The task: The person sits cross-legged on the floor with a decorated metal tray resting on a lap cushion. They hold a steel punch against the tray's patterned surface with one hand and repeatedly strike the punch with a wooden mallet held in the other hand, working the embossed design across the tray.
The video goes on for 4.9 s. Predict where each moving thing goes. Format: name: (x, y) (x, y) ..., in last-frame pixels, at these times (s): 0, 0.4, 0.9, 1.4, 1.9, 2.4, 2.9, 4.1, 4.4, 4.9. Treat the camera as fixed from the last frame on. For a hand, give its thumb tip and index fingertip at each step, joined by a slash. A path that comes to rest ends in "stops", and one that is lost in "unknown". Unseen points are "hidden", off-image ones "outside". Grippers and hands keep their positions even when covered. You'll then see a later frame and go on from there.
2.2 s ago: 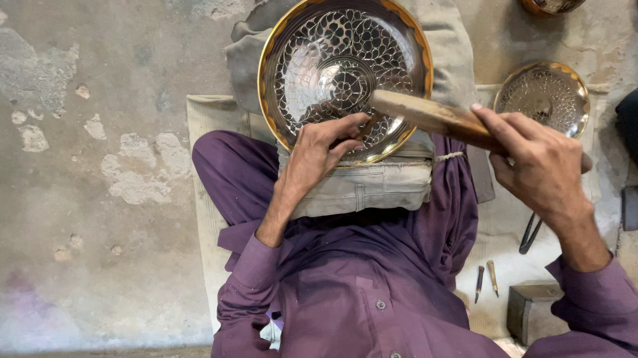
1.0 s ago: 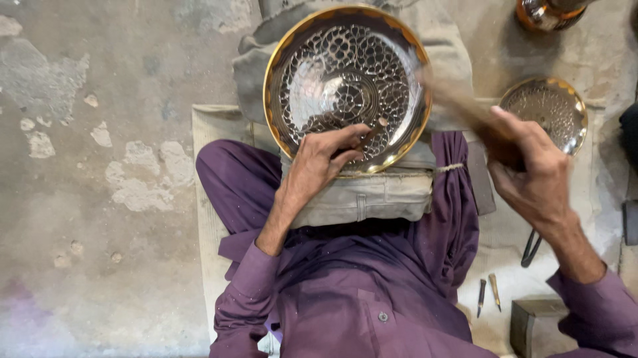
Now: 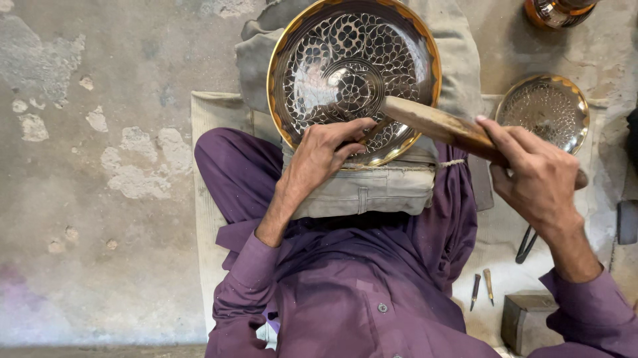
wooden mallet stick: (478, 141) (480, 131) (481, 127) (467, 154) (463, 166) (464, 142) (472, 140) (468, 155) (465, 155) (479, 147)
steel punch: (377, 128) (378, 124) (380, 127) (376, 133) (364, 122) (375, 124) (374, 126) (376, 130) (379, 129) (354, 111)
left hand: (363, 149)/(373, 119) (363, 148)/(372, 118) (363, 149)/(375, 119) (361, 150)/(375, 123) (353, 135)/(368, 114) (361, 145)/(371, 116) (361, 146)/(371, 116) (359, 144)/(373, 119) (360, 145)/(374, 119) (349, 126)/(354, 101)
right hand: (492, 155)/(483, 117) (484, 159)/(491, 118) (488, 161)/(493, 118) (483, 177)/(482, 140) (474, 183)/(472, 146) (471, 174)/(486, 134) (485, 159)/(482, 120) (477, 174)/(481, 139) (472, 178)/(482, 142) (480, 177)/(497, 144)

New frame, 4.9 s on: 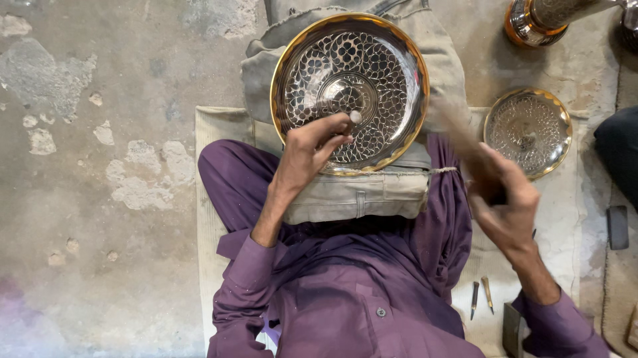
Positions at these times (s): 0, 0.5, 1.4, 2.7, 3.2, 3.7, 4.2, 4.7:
wooden mallet stick: (471, 154) (530, 113) (462, 137) (462, 145) (462, 149) (460, 149) (460, 136) (444, 142)
steel punch: (351, 122) (367, 130) (369, 129) (371, 131) stops
left hand: (347, 137)/(351, 113) (357, 151)/(365, 121) (356, 152)/(367, 121) stops
right hand: (472, 183)/(487, 151) (440, 171)/(459, 145) (475, 163)/(475, 121) (479, 168)/(471, 127) (480, 168)/(471, 128) (477, 170)/(468, 130) (473, 166)/(490, 129) (455, 165)/(465, 143)

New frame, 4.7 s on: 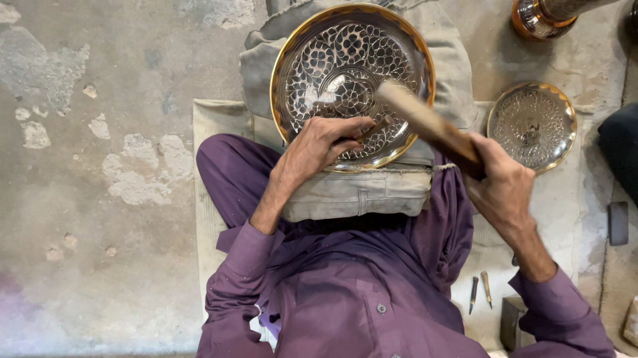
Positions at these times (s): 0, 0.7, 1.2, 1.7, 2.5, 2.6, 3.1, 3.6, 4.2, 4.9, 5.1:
wooden mallet stick: (447, 137) (436, 144) (438, 137) (435, 140) (450, 122) (448, 125) (437, 140) (443, 145) (459, 145) (453, 143) (455, 139)
right hand: (457, 161)/(468, 139) (456, 173)/(458, 145) (458, 165)/(469, 128) (454, 165)/(464, 132) (450, 171)/(473, 129) (459, 171)/(471, 130) (459, 169)/(470, 133) (462, 171)/(470, 139) (468, 177)/(477, 156) (462, 179)/(475, 147) (460, 171)/(483, 140)

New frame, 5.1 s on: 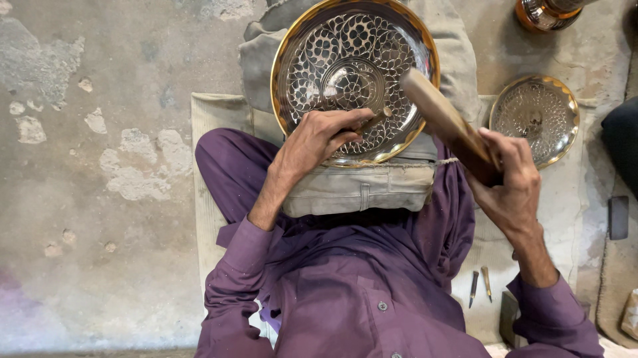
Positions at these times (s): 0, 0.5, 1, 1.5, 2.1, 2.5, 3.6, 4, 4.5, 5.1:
wooden mallet stick: (458, 133) (454, 135) (452, 138) (471, 127) (502, 116) (455, 144) (455, 151) (452, 147) (474, 132) (478, 127)
right hand: (462, 166)/(486, 134) (469, 158)/(481, 138) (465, 162)/(474, 145) (469, 162)/(489, 139) (467, 159)/(478, 145) (467, 166)/(476, 143) (471, 166)/(480, 144) (461, 173)/(469, 151) (459, 170)/(480, 127) (466, 172)/(490, 137)

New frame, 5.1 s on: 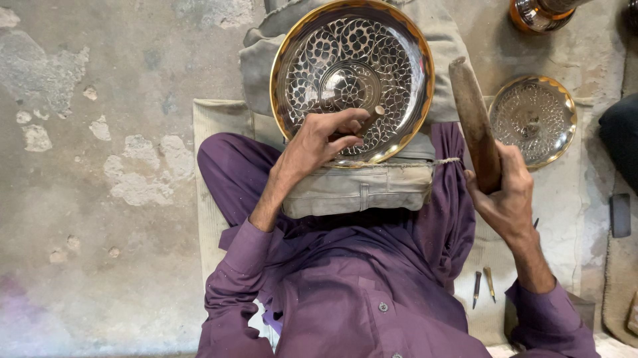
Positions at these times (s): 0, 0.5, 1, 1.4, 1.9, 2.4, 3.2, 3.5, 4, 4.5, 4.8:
wooden mallet stick: (477, 126) (457, 130) (467, 103) (462, 121) (465, 102) (466, 113) (475, 114) (452, 127) (452, 131) (452, 130) (458, 134)
right hand: (466, 172)/(489, 137) (475, 162)/(480, 121) (483, 142)/(486, 95) (483, 149)/(477, 103) (477, 145)/(477, 103) (482, 148)/(482, 103) (479, 152)/(481, 110) (472, 155)/(475, 113) (476, 148)/(468, 111) (471, 152)/(472, 111) (475, 149)/(473, 114)

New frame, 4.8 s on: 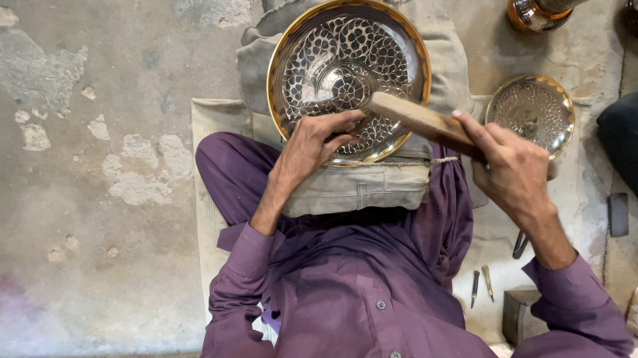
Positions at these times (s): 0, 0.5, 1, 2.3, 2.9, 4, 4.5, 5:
wooden mallet stick: (456, 133) (469, 106) (482, 105) (460, 134) (551, 158) (449, 105) (459, 100) (451, 122)
right hand: (473, 149)/(471, 113) (481, 150)/(486, 116) (470, 147)/(474, 109) (468, 160)/(476, 117) (464, 167)/(492, 151) (456, 143)/(463, 99) (461, 145)/(481, 98) (471, 143)/(469, 103)

